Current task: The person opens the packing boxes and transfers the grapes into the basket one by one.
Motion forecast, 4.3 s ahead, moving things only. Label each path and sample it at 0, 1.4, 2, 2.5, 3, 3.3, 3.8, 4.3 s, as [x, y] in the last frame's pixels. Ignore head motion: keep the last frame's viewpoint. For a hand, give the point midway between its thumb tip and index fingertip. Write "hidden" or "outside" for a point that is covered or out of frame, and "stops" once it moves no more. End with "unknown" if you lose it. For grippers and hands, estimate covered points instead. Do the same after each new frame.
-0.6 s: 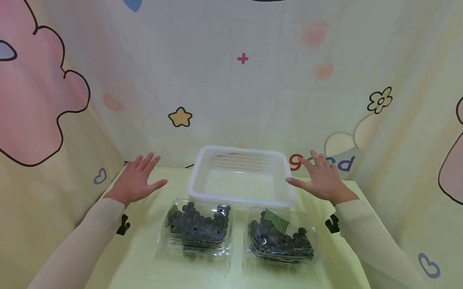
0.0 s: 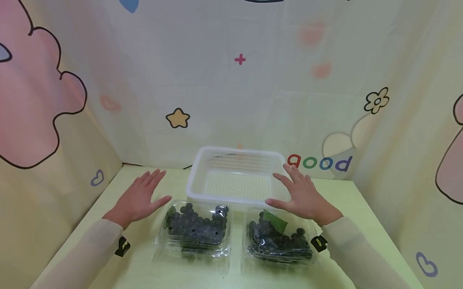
left hand: [174, 183] [174, 198] [173, 208] [174, 209] [173, 212] [171, 213] stops
right hand: [271, 185] [217, 215] [198, 229] [189, 232] [188, 233] [187, 232] [186, 233] [184, 236]

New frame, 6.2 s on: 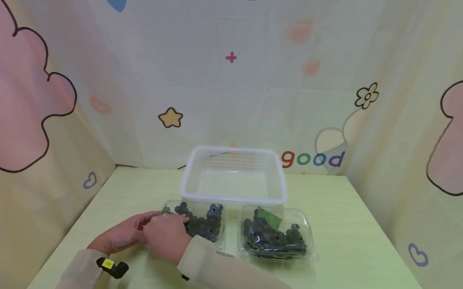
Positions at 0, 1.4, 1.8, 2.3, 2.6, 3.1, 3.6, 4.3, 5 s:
clear plastic clamshell box: [189, 228] [190, 227] [190, 227] [189, 226] [190, 226] [190, 226] [189, 225] [189, 226] [175, 224]
bunch of dark grapes with leaves: [192, 223] [192, 223] [192, 223] [192, 223] [192, 223] [192, 223] [192, 223] [186, 221] [175, 222]
left hand: [165, 220] [167, 219] [168, 219] [167, 220] [168, 219] [168, 219] [168, 219] [167, 220] [154, 223]
right hand: [161, 235] [170, 228] [188, 232] [208, 231] [209, 231] [210, 230] [211, 233] [211, 231] [199, 216]

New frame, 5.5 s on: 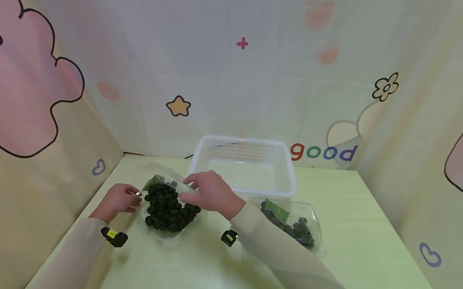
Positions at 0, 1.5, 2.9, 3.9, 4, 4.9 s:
clear plastic clamshell box: [171, 202] [176, 195] [162, 224] [165, 229] [166, 229] [170, 226]
bunch of dark grapes with leaves: [167, 208] [158, 198] [135, 221] [139, 224] [140, 223] [143, 220]
left hand: [149, 193] [144, 192] [126, 205] [131, 204] [132, 203] [136, 201]
right hand: [188, 188] [189, 158] [201, 209] [217, 228] [217, 228] [212, 219]

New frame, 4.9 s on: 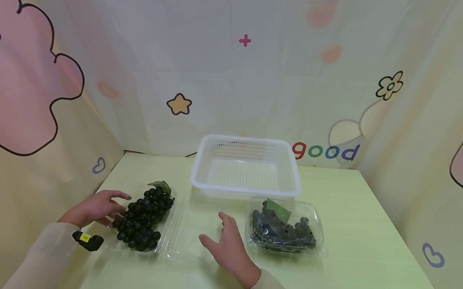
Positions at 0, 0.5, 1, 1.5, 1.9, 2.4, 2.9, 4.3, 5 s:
clear plastic clamshell box: [171, 225] [173, 225] [181, 226] [189, 228] stops
bunch of dark grapes with leaves: [144, 219] [146, 219] [154, 221] [163, 223] stops
left hand: [137, 200] [140, 201] [146, 203] [155, 203] stops
right hand: [213, 218] [185, 210] [189, 214] [197, 216] [194, 210] [184, 202] [173, 202] stops

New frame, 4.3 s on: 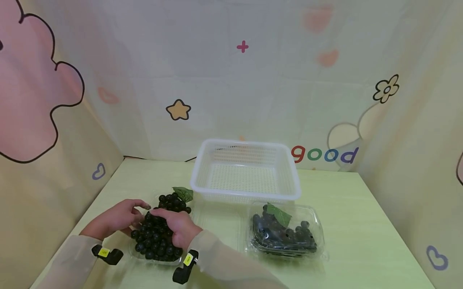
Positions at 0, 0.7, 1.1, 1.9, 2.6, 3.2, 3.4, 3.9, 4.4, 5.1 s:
bunch of dark grapes with leaves: [161, 227] [160, 227] [160, 227] [161, 225] [160, 223] [163, 209] [167, 201] [181, 174] [206, 146] [223, 159]
right hand: [171, 208] [171, 206] [170, 206] [166, 204] [164, 202] [170, 191] [174, 181] [189, 155] [212, 129] [226, 143]

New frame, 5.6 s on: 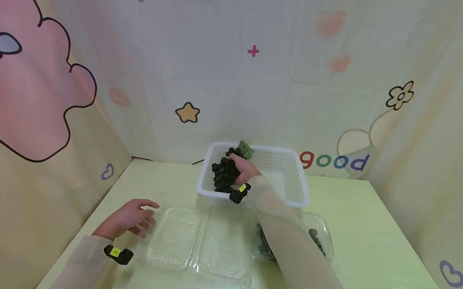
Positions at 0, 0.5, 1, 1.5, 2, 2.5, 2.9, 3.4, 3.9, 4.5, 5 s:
left hand: [164, 206] [164, 207] [165, 207] [165, 207] [165, 205] [165, 200] [174, 198] [222, 215] [246, 226] [256, 232] [256, 233]
right hand: [229, 159] [227, 164] [232, 167] [237, 165] [250, 165] [265, 182] [274, 201] [271, 232] [270, 240] stops

